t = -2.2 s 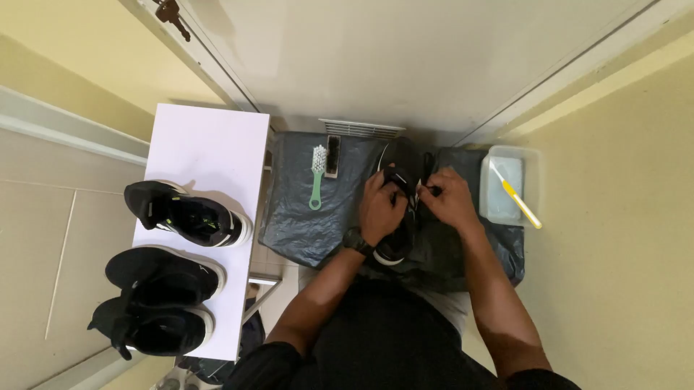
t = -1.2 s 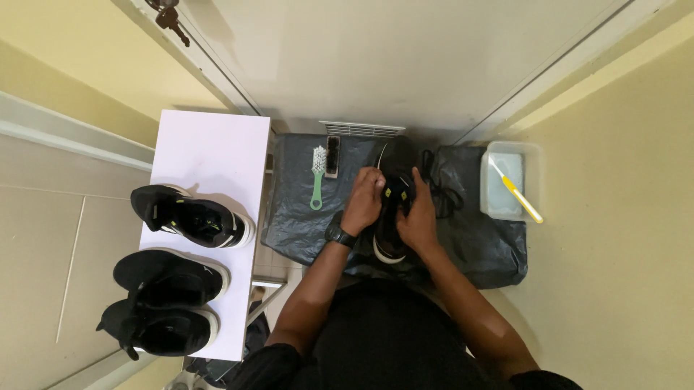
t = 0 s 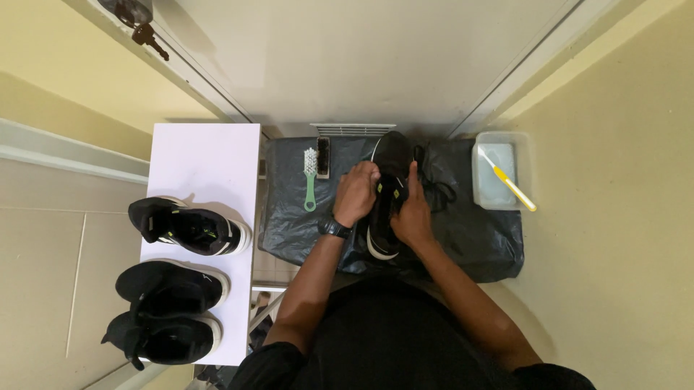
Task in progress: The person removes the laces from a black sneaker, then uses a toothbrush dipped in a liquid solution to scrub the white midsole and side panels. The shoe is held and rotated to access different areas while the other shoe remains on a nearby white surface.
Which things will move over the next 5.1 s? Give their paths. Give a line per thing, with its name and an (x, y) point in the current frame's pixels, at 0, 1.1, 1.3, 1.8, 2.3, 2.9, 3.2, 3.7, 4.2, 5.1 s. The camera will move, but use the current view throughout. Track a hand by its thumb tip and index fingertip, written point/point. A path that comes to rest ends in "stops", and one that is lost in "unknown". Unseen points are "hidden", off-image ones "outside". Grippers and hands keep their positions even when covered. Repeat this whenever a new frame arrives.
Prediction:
black shoelace: (436, 188) (433, 187) (432, 187) (433, 187) (430, 187) (351, 165) (360, 179) (351, 162) (358, 170) (349, 166)
left hand: (378, 174)/(375, 178) (373, 182)/(367, 179) (371, 182)/(368, 181) (370, 181)/(367, 185) (354, 156)/(355, 161) (335, 156)/(336, 161) (370, 175)/(366, 183) (339, 157)/(341, 163) (354, 170)/(356, 172) (343, 165)/(342, 170)

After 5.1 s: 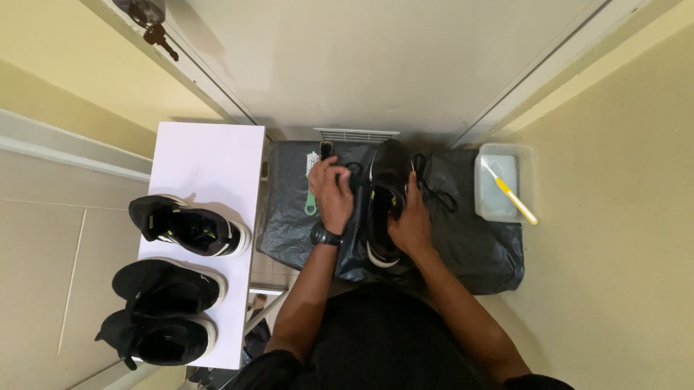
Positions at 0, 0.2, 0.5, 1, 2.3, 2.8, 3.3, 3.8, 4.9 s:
black shoelace: (352, 172) (343, 167) (354, 178) (352, 178) (406, 229) (480, 219) (349, 185) (305, 178) (330, 199)
left hand: (347, 171)/(345, 175) (331, 158)/(331, 160) (370, 195)/(372, 185) (350, 182)/(349, 172) (396, 228)/(403, 220) (385, 199)/(391, 186) (337, 187)/(331, 169) (257, 178)/(249, 170) (390, 203)/(392, 193)
right hand: (393, 212)/(416, 171) (393, 212)/(415, 172) (393, 211)/(415, 171) (382, 209)/(414, 169) (405, 238)/(397, 230) (519, 224)/(503, 200) (448, 220)/(438, 194) (426, 216)/(427, 198) (418, 204)/(406, 179)

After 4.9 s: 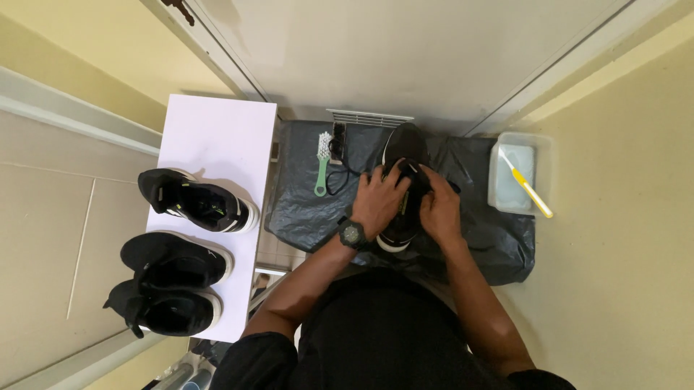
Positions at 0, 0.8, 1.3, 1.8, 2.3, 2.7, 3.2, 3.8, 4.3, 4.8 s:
black sneaker with white stripes: (403, 188) (401, 183) (395, 182) (392, 182) (382, 183) (386, 170) (382, 183) stops
yellow and white toothbrush: (525, 185) (522, 179) (531, 181) (519, 224) (519, 228) (520, 229) (521, 225) stops
black shoelace: (339, 177) (339, 177) (339, 177) (339, 177) (339, 177) (420, 181) (426, 185) (364, 136) (341, 182) (356, 176)
left hand: (403, 187)/(405, 177) (415, 246)/(409, 224) (380, 224)/(378, 217) (374, 226)/(373, 220) (361, 225)/(356, 209) (414, 194)/(421, 192) (451, 226)/(451, 224) (351, 147)/(345, 144) (339, 184)/(339, 182) (372, 213)/(356, 194)
right hand: (431, 190)/(421, 164) (521, 188)/(524, 175) (531, 200)/(535, 184) (518, 241)/(526, 225) (518, 244)/(527, 229) (518, 244)/(529, 229) (517, 239)/(527, 224) stops

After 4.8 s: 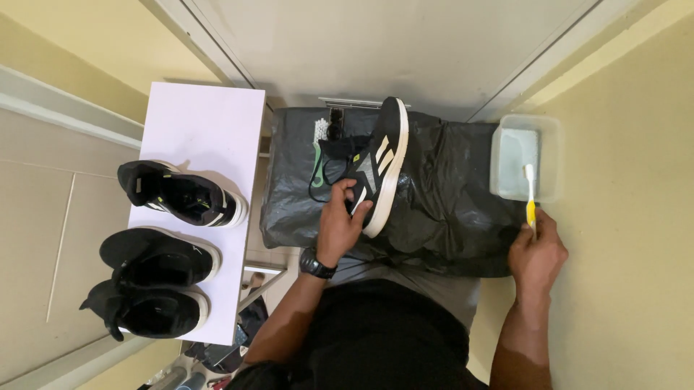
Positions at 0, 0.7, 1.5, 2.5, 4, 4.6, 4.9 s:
black sneaker with white stripes: (378, 169) (416, 175) (406, 171) (424, 180) (432, 179) stops
yellow and white toothbrush: (531, 210) (530, 214) (535, 215) (430, 225) (436, 212) (443, 204) (423, 216)
left hand: (367, 202)/(351, 182) (384, 198)/(385, 177) (391, 143)/(388, 137) (404, 223)/(389, 196) (413, 225)/(406, 203) (415, 223)/(414, 202) (414, 223)/(413, 201)
right hand: (528, 228)/(538, 211) (528, 230)/(538, 214) (533, 230)/(543, 215) (433, 235)/(434, 220) (441, 223)/(437, 210) (447, 218)/(447, 203) (427, 229)/(425, 218)

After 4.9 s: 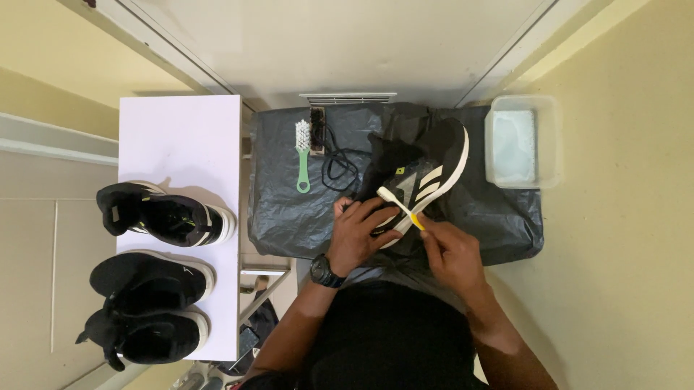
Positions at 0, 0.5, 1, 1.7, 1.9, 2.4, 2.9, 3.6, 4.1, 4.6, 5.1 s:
black sneaker with white stripes: (419, 180) (414, 179) (416, 180) (412, 178) (409, 177) (407, 176) (410, 175) (409, 177) (406, 176) stops
yellow and white toothbrush: (415, 219) (449, 192) (521, 169) (542, 190) (524, 200) (496, 199) (415, 217) (427, 206) (492, 184) (527, 143) (507, 168)
left hand: (405, 230)/(401, 208) (402, 229)/(398, 205) (401, 228)/(397, 204) (402, 215)/(389, 204) (399, 213)/(386, 202) (401, 212)/(386, 198) (397, 215)/(373, 208) (399, 216)/(373, 211) (396, 216)/(370, 210) stops
right hand: (420, 233)/(417, 221) (457, 206)/(455, 191) (527, 191)/(525, 180) (538, 209)/(551, 191) (520, 217)/(530, 197) (501, 209)/(503, 201) (418, 225)/(418, 219) (431, 216)/(429, 209) (493, 201)/(496, 183) (534, 161)/(530, 152) (515, 184)/(509, 178)

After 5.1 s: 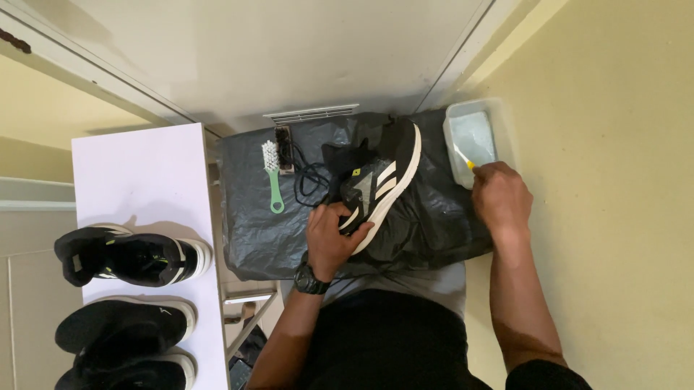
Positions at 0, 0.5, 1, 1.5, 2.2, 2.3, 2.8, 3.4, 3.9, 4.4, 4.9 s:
black sneaker with white stripes: (375, 181) (376, 181) (377, 182) (377, 182) (378, 181) (378, 182) (387, 182) (397, 184) (396, 195) stops
yellow and white toothbrush: (470, 165) (474, 160) (477, 154) (487, 151) (482, 155) (490, 162) (508, 148) (480, 155) (507, 164) (480, 141) (495, 170)
left hand: (370, 221)/(347, 217) (370, 222)/(347, 216) (371, 223)/(349, 216) (371, 222)/(349, 216) (373, 224)/(349, 211) (374, 223)/(348, 201) (378, 225)/(380, 193) (393, 229)/(385, 198) (399, 218)/(402, 212) (399, 223)/(403, 215) (398, 223)/(400, 219)
right hand: (479, 179)/(474, 174) (481, 177)/(483, 153) (482, 177)/(477, 155) (496, 173)/(498, 161) (485, 151)/(482, 150) (491, 158)/(490, 158) (512, 145)/(514, 143) (485, 155)/(482, 151) (517, 163)/(512, 162) (491, 151)/(484, 140) (502, 167)/(496, 168)

